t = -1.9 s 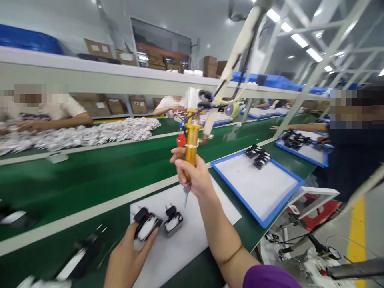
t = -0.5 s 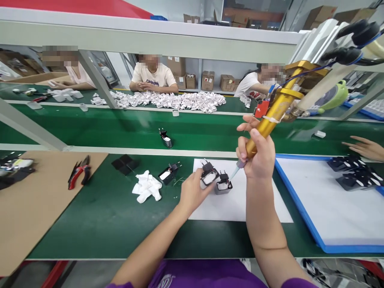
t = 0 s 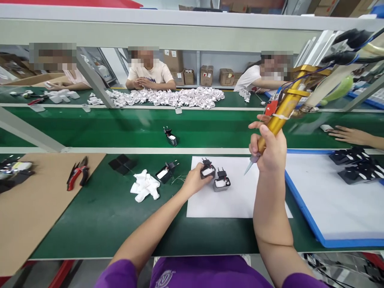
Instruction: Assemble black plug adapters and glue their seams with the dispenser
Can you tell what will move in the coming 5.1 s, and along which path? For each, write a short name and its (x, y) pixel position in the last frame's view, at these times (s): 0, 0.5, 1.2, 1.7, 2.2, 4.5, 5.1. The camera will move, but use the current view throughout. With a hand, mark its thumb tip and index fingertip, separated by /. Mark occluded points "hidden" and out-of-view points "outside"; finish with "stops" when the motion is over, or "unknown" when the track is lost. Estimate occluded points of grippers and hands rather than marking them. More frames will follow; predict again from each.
gold glue dispenser: (282, 114) (282, 116) (282, 116) (274, 115) (275, 117) (299, 115) (293, 125)
black plug adapter: (208, 170) (219, 172) stops
black plug adapter: (165, 173) (165, 173) (187, 177) (210, 188) (216, 189) (242, 176) (242, 176)
black plug adapter: (171, 138) (171, 138) (171, 138) (171, 138) (171, 138) (235, 131) (207, 191)
left hand: (211, 177)/(207, 169) (195, 178)/(198, 167) (194, 183)/(188, 178) (215, 197)/(212, 183) (220, 196)/(217, 180) (239, 134)/(229, 114) (206, 202)/(215, 184)
right hand: (261, 126)/(260, 118) (261, 127)/(260, 120) (257, 132)/(253, 123) (245, 132)/(241, 125) (247, 130)/(241, 139) (279, 128)/(264, 127) (268, 138)/(259, 131)

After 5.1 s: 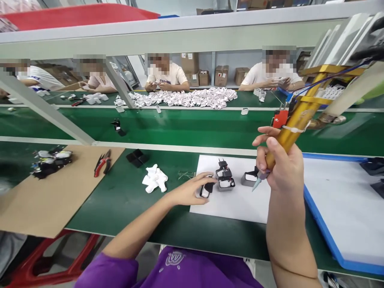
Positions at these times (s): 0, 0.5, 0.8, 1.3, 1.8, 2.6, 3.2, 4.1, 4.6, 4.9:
gold glue dispenser: (296, 124) (272, 117) (261, 115) (271, 113) (268, 113) (274, 117) (340, 124) stops
black plug adapter: (223, 172) (223, 172) (223, 172) (223, 172) (223, 172) (223, 172) (223, 172) (210, 172) (210, 169) (211, 166)
black plug adapter: (226, 183) (226, 183) (226, 183) (226, 183) (226, 183) (226, 183) (226, 183) (220, 171) (218, 168) (220, 163)
black plug adapter: (207, 188) (203, 188) (207, 187) (216, 187) (220, 186) (213, 174) (213, 163) (199, 172) (202, 167) (202, 167)
left hand: (208, 199)/(218, 183) (203, 193)/(203, 184) (212, 193)/(210, 179) (222, 195)/(220, 179) (226, 194)/(224, 179) (218, 180)/(214, 168) (216, 166)/(215, 159) (206, 182)/(203, 170) (206, 180)/(214, 167) (206, 178)/(213, 162)
right hand: (269, 137)/(261, 131) (247, 129)/(241, 123) (243, 127)/(233, 125) (249, 128)/(240, 139) (249, 125)/(235, 127) (271, 126)/(247, 120) (285, 170)/(316, 156) (213, 181)/(225, 158) (209, 178)/(222, 156) (205, 177)/(218, 154)

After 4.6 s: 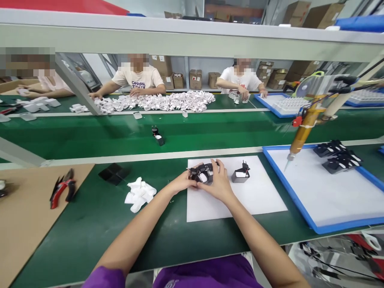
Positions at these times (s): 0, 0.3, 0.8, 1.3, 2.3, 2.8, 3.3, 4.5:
gold glue dispenser: (305, 128) (305, 128) (305, 128) (305, 128) (305, 128) (305, 128) (299, 116) (269, 119)
black plug adapter: (202, 174) (203, 172) (264, 203) (306, 144) hidden hidden hidden (310, 149)
black plug adapter: (209, 172) (210, 167) (262, 192) (316, 144) hidden hidden hidden (320, 148)
black plug adapter: (194, 174) (191, 175) (247, 217) (295, 144) hidden hidden hidden (301, 149)
black plug adapter: (158, 137) (158, 137) (158, 137) (158, 137) (189, 135) (194, 138) (201, 175) (222, 188)
left hand: (200, 187)/(204, 172) (199, 184)/(202, 167) (204, 192)/(212, 180) (205, 183)/(211, 177) (197, 140)/(187, 131) (199, 144)/(193, 137) (198, 186)/(206, 168) (227, 196)/(224, 183)
right hand: (201, 184)/(211, 160) (197, 184)/(207, 158) (261, 226)/(259, 186) (296, 145)/(307, 141) (287, 151)/(300, 141) (294, 151)/(310, 140) (290, 134)/(289, 128) (254, 125)/(245, 141)

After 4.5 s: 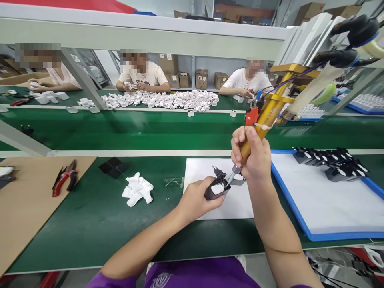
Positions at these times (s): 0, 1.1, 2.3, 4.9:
gold glue dispenser: (264, 122) (261, 125) (308, 118) hidden
black plug adapter: (238, 178) (238, 178) (248, 199) hidden
black plug adapter: (217, 188) (230, 185) (247, 170) hidden
left hand: (222, 197)/(220, 183) (228, 193)/(224, 180) (239, 209)/(234, 176) (132, 138)/(129, 133)
right hand: (250, 127)/(241, 143) (270, 130)/(241, 126) (245, 211)/(254, 192) unknown

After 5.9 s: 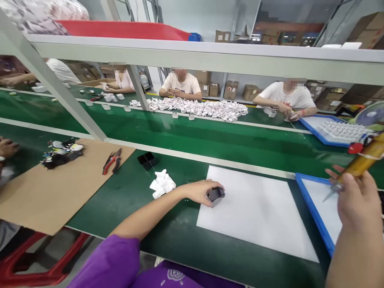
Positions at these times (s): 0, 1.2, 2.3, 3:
gold glue dispenser: (363, 162) (324, 143) (321, 141) (343, 149)
black plug adapter: (215, 194) (244, 200) (257, 202) (241, 197)
left hand: (213, 206)/(226, 190) (250, 210)/(246, 196) (264, 212)/(254, 198) (246, 200)/(237, 193)
right hand: (346, 173)/(348, 163) (298, 149)/(279, 153) (302, 151)/(280, 146) (312, 155)/(337, 149)

